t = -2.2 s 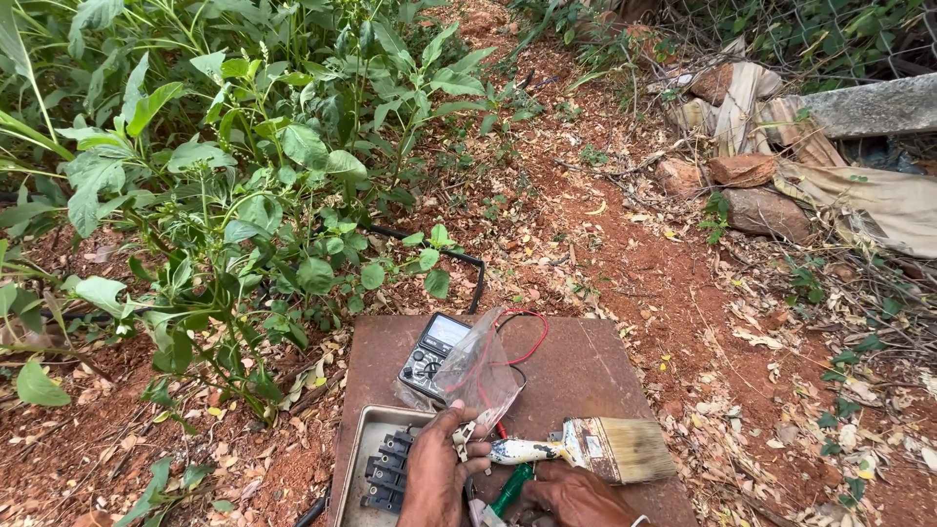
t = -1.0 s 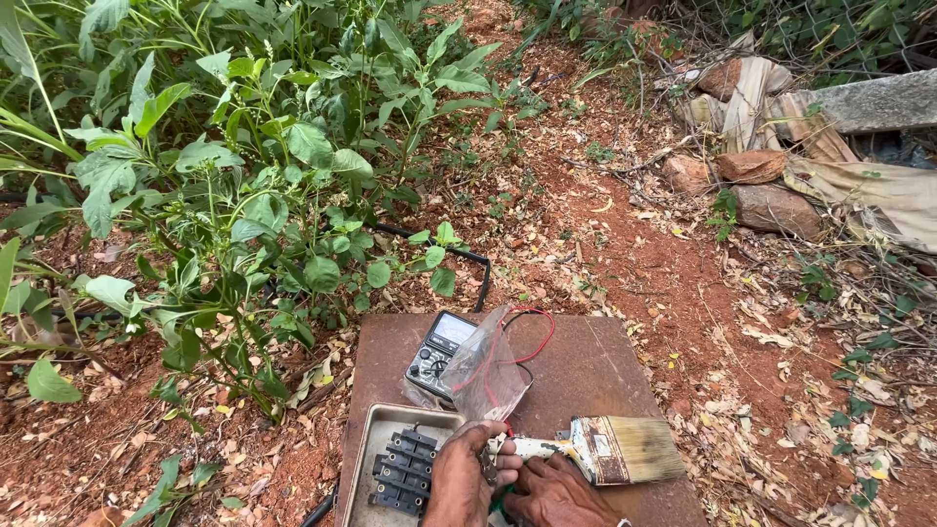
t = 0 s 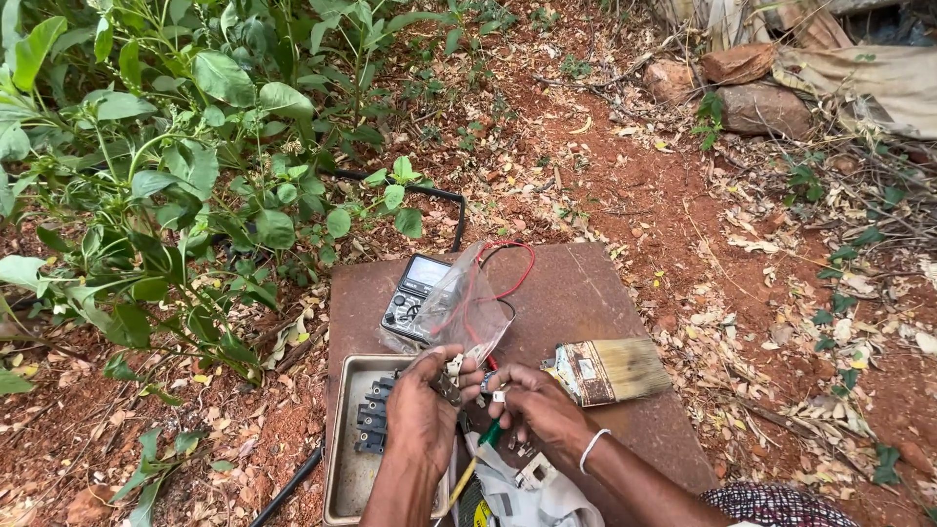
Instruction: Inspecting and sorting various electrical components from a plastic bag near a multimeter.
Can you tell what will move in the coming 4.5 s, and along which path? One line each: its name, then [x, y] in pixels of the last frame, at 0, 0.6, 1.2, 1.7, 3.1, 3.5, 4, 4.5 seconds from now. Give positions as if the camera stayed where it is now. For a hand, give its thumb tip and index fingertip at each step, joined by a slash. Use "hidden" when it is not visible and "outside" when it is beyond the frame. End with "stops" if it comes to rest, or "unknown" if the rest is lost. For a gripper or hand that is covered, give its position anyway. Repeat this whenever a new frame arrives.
cream plastic contact carrier with metal strips: [451, 376] [455, 382] [446, 376] [450, 374] hidden [456, 365] [484, 398] [483, 398]
clear plastic bag with red and white label: [466, 307] [466, 307] [466, 307] [466, 307] [466, 307] [466, 307] [493, 271] [511, 278]
wide paintbrush: [594, 373] [594, 373] [594, 373] [594, 373] [587, 329] [594, 333] stops
left hand: [433, 354]/[458, 347] [446, 348]/[468, 358] [434, 342]/[459, 350] [439, 344]/[459, 342] [511, 425]/[515, 406] [458, 357]/[453, 334] [473, 382]/[486, 376] [472, 384]/[483, 379]
right hand: [501, 397]/[491, 389] [468, 419]/[474, 420] [509, 408]/[517, 397] [529, 380]/[525, 362] [525, 349]/[519, 328] [492, 359]/[496, 334] [491, 350]/[500, 327] [518, 379]/[528, 347]

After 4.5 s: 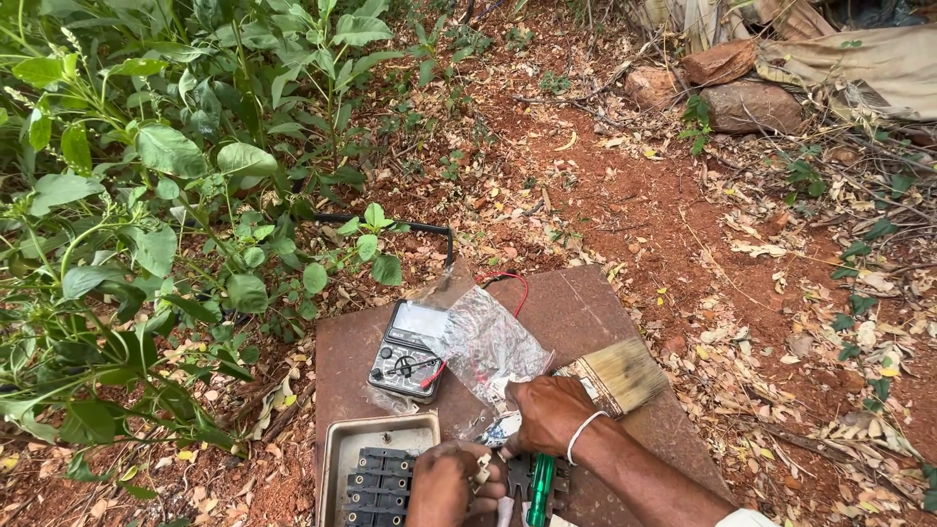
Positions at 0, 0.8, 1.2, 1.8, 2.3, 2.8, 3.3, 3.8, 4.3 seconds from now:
cream plastic contact carrier with metal strips: [480, 471] [492, 470] [485, 481] [460, 490] [486, 490] [516, 491] [495, 475] [494, 452] [510, 455]
clear plastic bag with red and white label: [490, 347] [521, 331] stops
small metal contact strip: hidden hidden hidden hidden hidden [475, 411] [475, 411] [520, 392] [516, 435]
left hand: [466, 457]/[479, 449] [476, 459]/[489, 448] [472, 466]/[482, 460] [447, 474]/[452, 461] unknown
right hand: [513, 451]/[522, 412] [492, 391]/[478, 395] [499, 389]/[490, 397] [512, 431]/[507, 430] [497, 427]/[457, 400] [506, 408]/[484, 393] [488, 412]/[495, 410] [517, 378]/[518, 385] [517, 457]/[517, 431]

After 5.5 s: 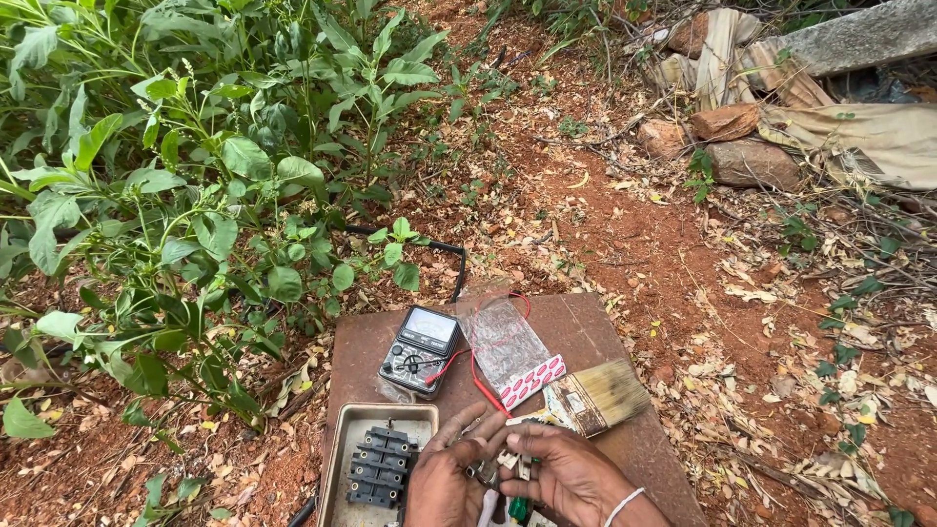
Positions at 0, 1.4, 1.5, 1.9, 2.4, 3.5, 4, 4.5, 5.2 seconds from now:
cream plastic contact carrier with metal strips: [512, 465] [515, 455] [514, 457] [510, 462] [512, 465] [473, 459] [477, 459] [468, 453] [467, 450]
left hand: [475, 442]/[481, 410] [495, 441]/[492, 439] [503, 450]/[495, 439] [493, 468]/[487, 441] [495, 459]/[496, 442] [426, 420]/[472, 426] [418, 405]/[487, 424] [398, 406]/[473, 422] [404, 400]/[473, 420]
right hand: [516, 437]/[506, 437] [523, 441]/[502, 425] [522, 438]/[499, 427] [522, 455]/[493, 433] [514, 456]/[495, 438] [510, 436]/[505, 438] [494, 442]/[491, 443] [520, 427]/[491, 423] [517, 436]/[493, 419]

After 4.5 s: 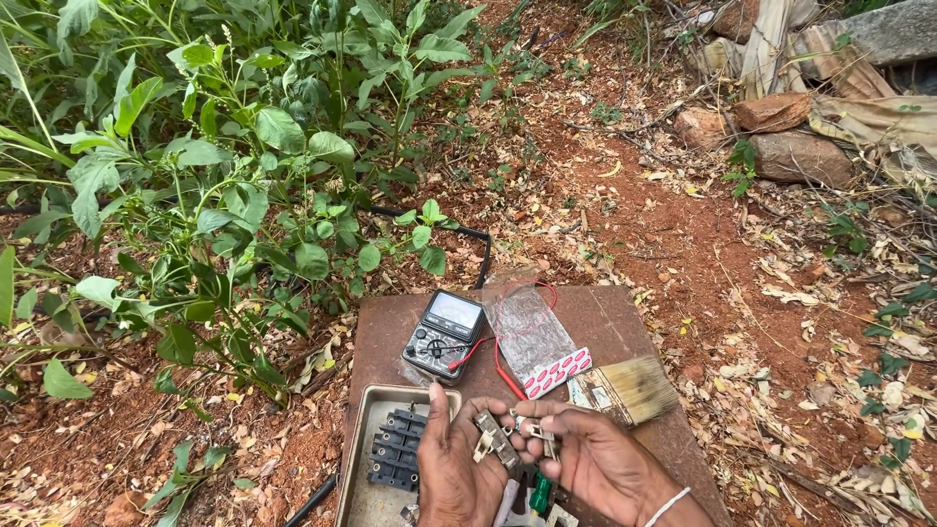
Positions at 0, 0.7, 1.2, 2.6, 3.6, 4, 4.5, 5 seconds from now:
cream plastic contact carrier with metal strips: [493, 439] [494, 436] [496, 436] [499, 444] [516, 449] [512, 442] [484, 444] [482, 435]
small metal contact strip: [533, 429] [531, 421] [517, 433] [553, 428] [573, 419] [580, 415] [552, 420] [542, 414]
left hand: [425, 388]/[499, 408] [431, 382]/[500, 406] [432, 383]/[501, 404] [463, 391]/[509, 414] [479, 397]/[535, 414] [452, 390]/[521, 407] [468, 409]/[487, 403] [462, 403]/[479, 393]
right hand: [548, 416]/[517, 410] [544, 426]/[520, 406] [526, 431]/[521, 428] [556, 417]/[538, 392] [521, 422]/[530, 364] [595, 377]/[571, 360] [557, 425]/[538, 397] [545, 411]/[528, 399]

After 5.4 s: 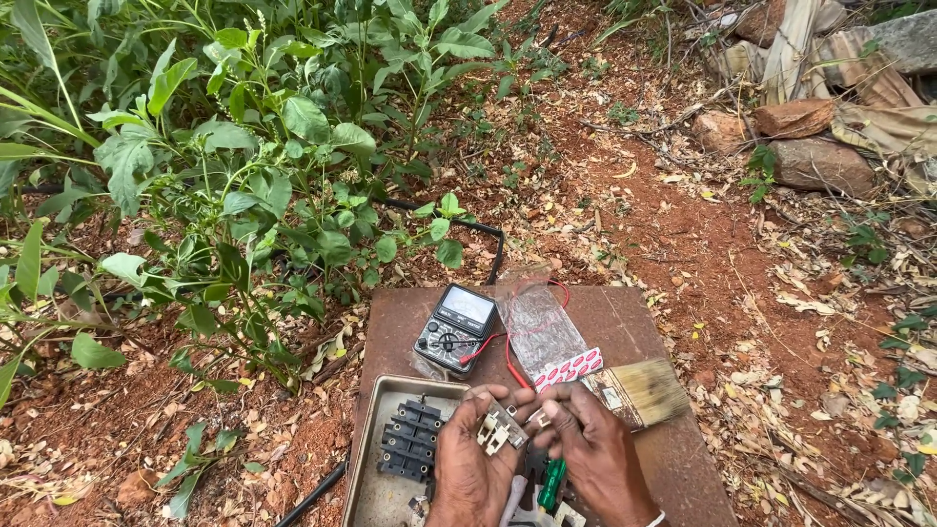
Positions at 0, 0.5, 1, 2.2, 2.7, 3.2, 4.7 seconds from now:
cream plastic contact carrier with metal strips: [501, 429] [512, 433] [505, 427] [521, 437] [535, 414] [549, 406] [557, 408]
black contactor housing block: [411, 441] [411, 441] [411, 441] [411, 441] [413, 422] [480, 385] [539, 445]
left hand: [480, 400]/[499, 391] [486, 401]/[515, 385] [481, 395]/[503, 388] [497, 400]/[516, 391] [439, 448]/[423, 393] [489, 428]/[462, 360] [514, 478]/[506, 410]
right hand: [546, 407]/[537, 404] [548, 422]/[536, 398] [549, 413]/[547, 415] [528, 432]/[521, 443] [544, 408]/[540, 419] [562, 391]/[548, 394] [558, 415]/[562, 404]

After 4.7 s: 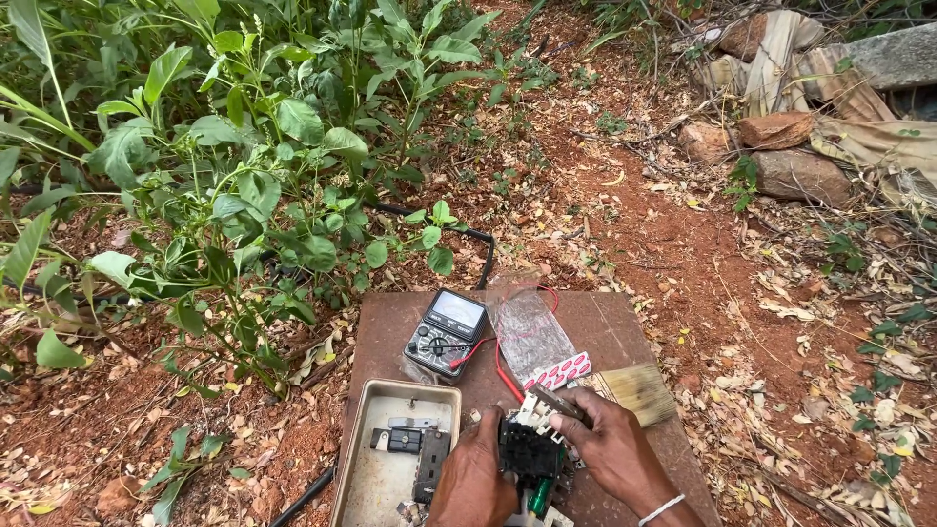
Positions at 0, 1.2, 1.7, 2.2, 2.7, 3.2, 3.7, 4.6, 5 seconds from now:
cream plastic contact carrier with metal strips: [548, 411] [507, 438] [502, 434] [502, 432] [505, 432] [503, 431] [509, 433] stops
black contactor housing block: [530, 448] [513, 457] stops
left hand: [505, 481]/[497, 415] [494, 473]/[479, 408] [491, 467]/[480, 406] [486, 448]/[490, 420] [486, 442]/[494, 418] [486, 441]/[493, 419] [481, 448]/[494, 423] [483, 455]/[490, 431] [486, 455]/[491, 431]
right hand: [549, 419]/[552, 408] [527, 443]/[517, 419] [518, 441]/[508, 418] [522, 444]/[514, 420] [523, 442]/[513, 419] [521, 442]/[516, 423] [522, 446]/[514, 423] [526, 443]/[518, 424] [531, 447]/[523, 426]

